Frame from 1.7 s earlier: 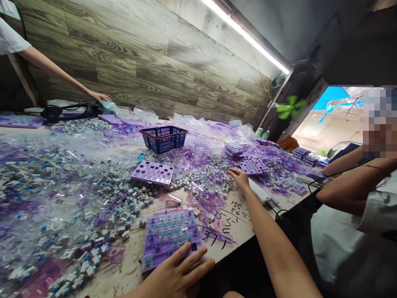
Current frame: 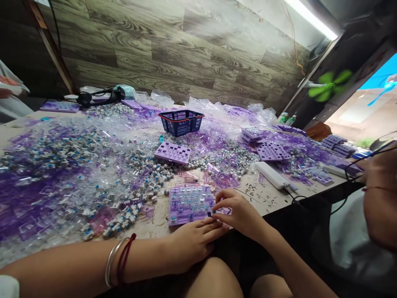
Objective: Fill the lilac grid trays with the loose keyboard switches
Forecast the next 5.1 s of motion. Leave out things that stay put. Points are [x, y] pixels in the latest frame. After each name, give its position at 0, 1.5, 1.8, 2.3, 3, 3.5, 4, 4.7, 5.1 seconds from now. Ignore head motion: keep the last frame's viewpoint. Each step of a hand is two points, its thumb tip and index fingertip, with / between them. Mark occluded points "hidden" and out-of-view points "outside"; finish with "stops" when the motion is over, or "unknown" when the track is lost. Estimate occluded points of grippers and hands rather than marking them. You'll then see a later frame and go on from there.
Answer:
left hand: [205, 256]/[213, 246] [203, 260]/[208, 259] [201, 260]/[207, 259] [203, 260]/[207, 260] [202, 260]/[206, 259] [205, 259]/[208, 256] [209, 230]/[210, 216] [209, 232]/[209, 223] [209, 231]/[209, 222]
right hand: [215, 214]/[213, 213] [214, 211]/[213, 215] [219, 206]/[214, 207] [225, 196]/[221, 191] [217, 210]/[212, 208] [216, 214]/[211, 211] [213, 214]/[208, 213] [215, 216]/[213, 218] [216, 215]/[213, 219]

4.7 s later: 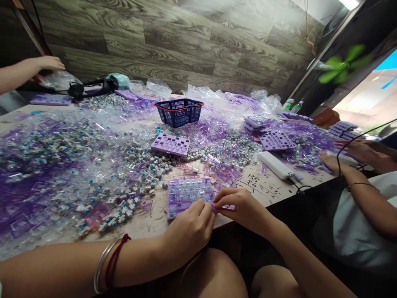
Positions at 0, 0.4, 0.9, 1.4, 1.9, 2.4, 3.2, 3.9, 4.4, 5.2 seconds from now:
lilac grid tray filled with switches: [191, 198] [191, 198] [191, 198] [191, 198] [191, 198] [191, 198] [198, 193] [212, 184] [207, 186] [208, 188]
left hand: [208, 225]/[209, 215] [208, 224]/[209, 215] [209, 224]/[213, 212] [211, 219]/[208, 217] [209, 221]/[206, 219] [208, 219]/[207, 216] [208, 215]/[210, 175] [198, 178]/[187, 158] [200, 177]/[189, 161] [202, 179]/[190, 162]
right hand: [215, 209]/[213, 211] [215, 208]/[213, 212] [215, 207]/[214, 213] [220, 203]/[222, 217] [214, 205]/[219, 217] [214, 207]/[208, 207] [216, 171]/[213, 170] [226, 159]/[225, 168] [222, 161]/[223, 173] [222, 162]/[224, 173]

